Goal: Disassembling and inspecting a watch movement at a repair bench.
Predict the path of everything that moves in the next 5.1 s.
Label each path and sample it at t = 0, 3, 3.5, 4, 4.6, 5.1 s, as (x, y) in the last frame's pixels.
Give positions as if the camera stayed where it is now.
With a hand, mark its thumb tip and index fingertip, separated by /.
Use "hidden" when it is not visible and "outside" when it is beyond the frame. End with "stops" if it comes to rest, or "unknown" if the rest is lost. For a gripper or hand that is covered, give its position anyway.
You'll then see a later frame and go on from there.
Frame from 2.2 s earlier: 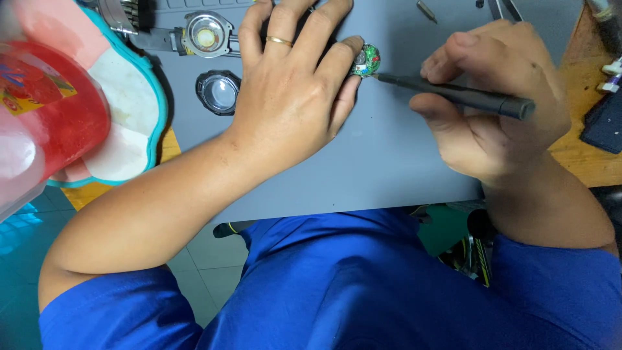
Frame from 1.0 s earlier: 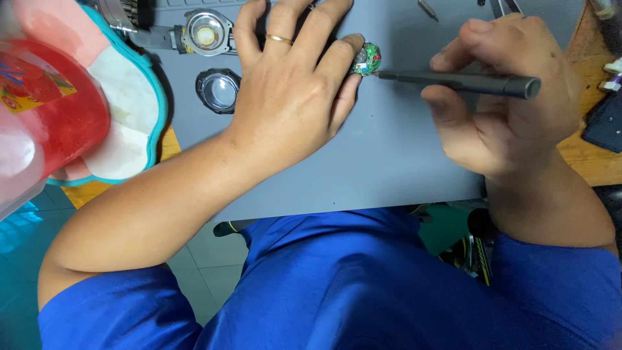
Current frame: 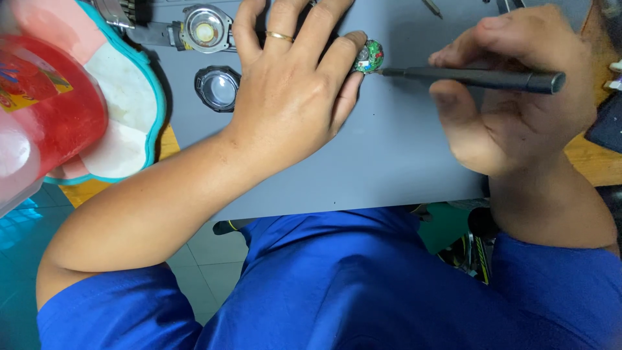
left hand: (357, 71)/(354, 40) (387, 75)/outside (389, 76)/outside (383, 88)/outside (349, 73)/(375, 29) (344, 72)/(365, 23)

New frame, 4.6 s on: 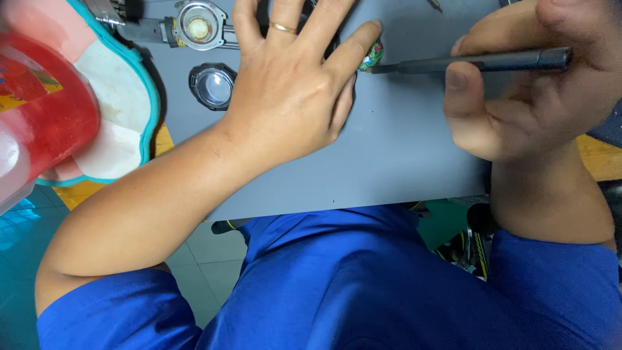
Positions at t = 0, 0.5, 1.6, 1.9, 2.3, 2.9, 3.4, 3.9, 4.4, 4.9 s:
dark grey precision screwdriver: (471, 63) (470, 72) (477, 58) (476, 56) (482, 50) (465, 69) (456, 76) (451, 76) (443, 74) (437, 78)
left hand: (344, 71)/(370, 26) (339, 71)/(359, 20) (348, 59)/(354, 28) (348, 59)/(354, 28) (349, 57)/(353, 29) stops
right hand: (455, 64)/(544, 14) (447, 74)/(549, 42) (443, 66)/(541, 21) (444, 57)/(552, 6) (445, 45)/outside (426, 63)/(524, 42) (416, 66)/(524, 29) (403, 74)/(511, 40) (411, 81)/(492, 39) (413, 88)/(483, 56)

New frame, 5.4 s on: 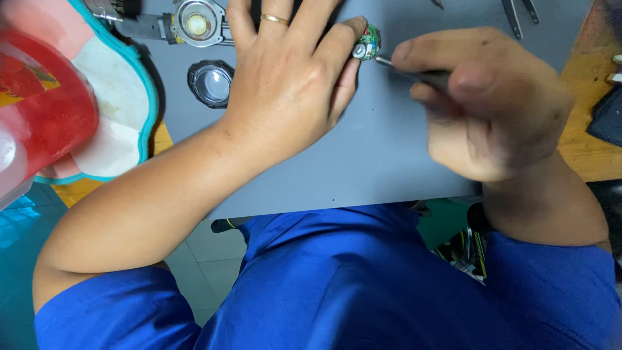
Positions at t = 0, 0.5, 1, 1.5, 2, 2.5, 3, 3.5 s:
dark grey precision screwdriver: (432, 78) (452, 66) (455, 68) (469, 62) (467, 65) (476, 57) (480, 46) (491, 38)
left hand: (354, 55)/(357, 23) (355, 55)/(358, 24) (357, 57)/(359, 25) (366, 43)/(362, 25) stops
right hand: (424, 80)/(470, 62) (415, 86)/(495, 47) (432, 84)/(502, 44) (440, 71)/(525, 29) (429, 81)/(538, 33) (457, 75)/(562, 15) (436, 59)/outside (454, 39)/outside

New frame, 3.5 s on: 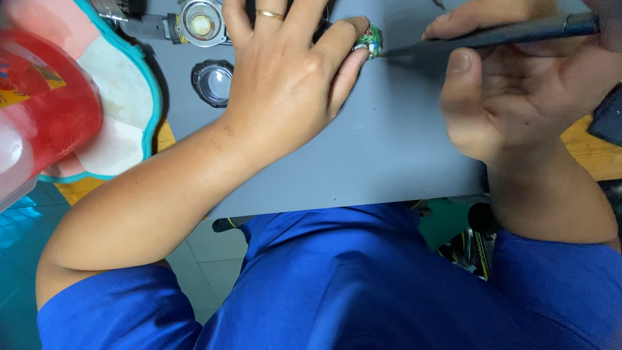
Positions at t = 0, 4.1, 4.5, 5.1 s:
dark grey precision screwdriver: (491, 38) hidden (501, 2) (494, 32)
left hand: (363, 41)/(359, 25) (373, 71)/outside (333, 55)/(357, 7) (361, 48)/(351, 17)

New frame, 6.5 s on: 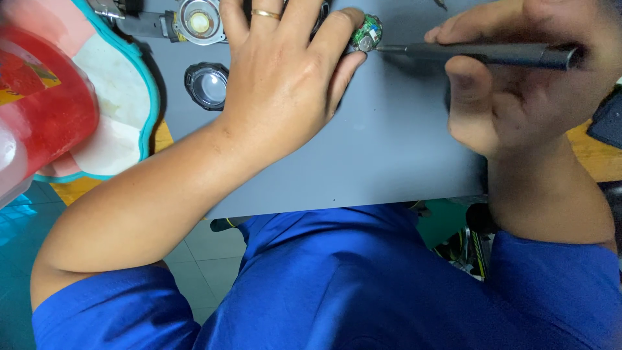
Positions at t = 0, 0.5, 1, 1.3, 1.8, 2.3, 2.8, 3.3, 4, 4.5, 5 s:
dark grey precision screwdriver: (478, 53) (462, 66) (460, 56) (452, 49) (455, 65) (485, 75) (481, 93) (481, 90) (481, 84) (479, 88) (474, 89)
round green watch movement: (366, 33) (366, 33) (365, 38) (364, 38) (371, 47) (383, 45) stops
left hand: (359, 49)/(350, 22) (361, 50)/(351, 22) (359, 54)/(352, 23) (359, 62)/(349, 26) (364, 71)/(357, 34) (372, 73)/(365, 34) stops
right hand: (455, 63)/(535, 18) (424, 73)/(528, 11) (429, 79)/(564, 35) (430, 65)/(516, 17) (422, 84)/(525, 50) (452, 85)/(559, 63) (439, 95)/(528, 103) (446, 98)/(534, 102) (449, 94)/(557, 85) (465, 88)/(553, 88) (439, 96)/(542, 101)

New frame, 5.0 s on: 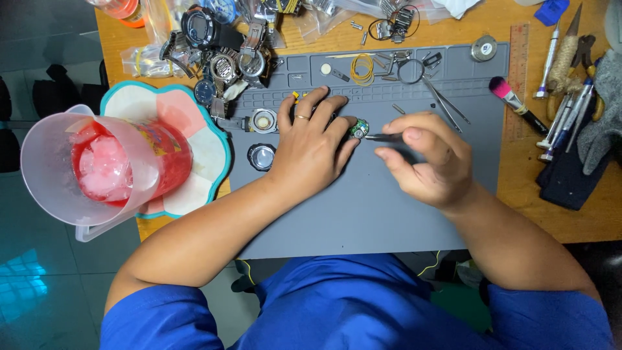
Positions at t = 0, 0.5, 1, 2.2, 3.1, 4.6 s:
dark grey precision screwdriver: (391, 138) (393, 137) (393, 139) (396, 135) (404, 133) (405, 125)
left hand: (356, 142)/(351, 123) (355, 142)/(350, 123) (356, 142)/(350, 123) (356, 141)/(350, 124) (354, 133)/(354, 133) (340, 141)/(356, 130)
right hand: (383, 146)/(406, 136) (396, 142)/(413, 130) (391, 144)/(412, 133) (394, 143)/(420, 124) (389, 135)/(399, 116) (393, 134)/(409, 102)

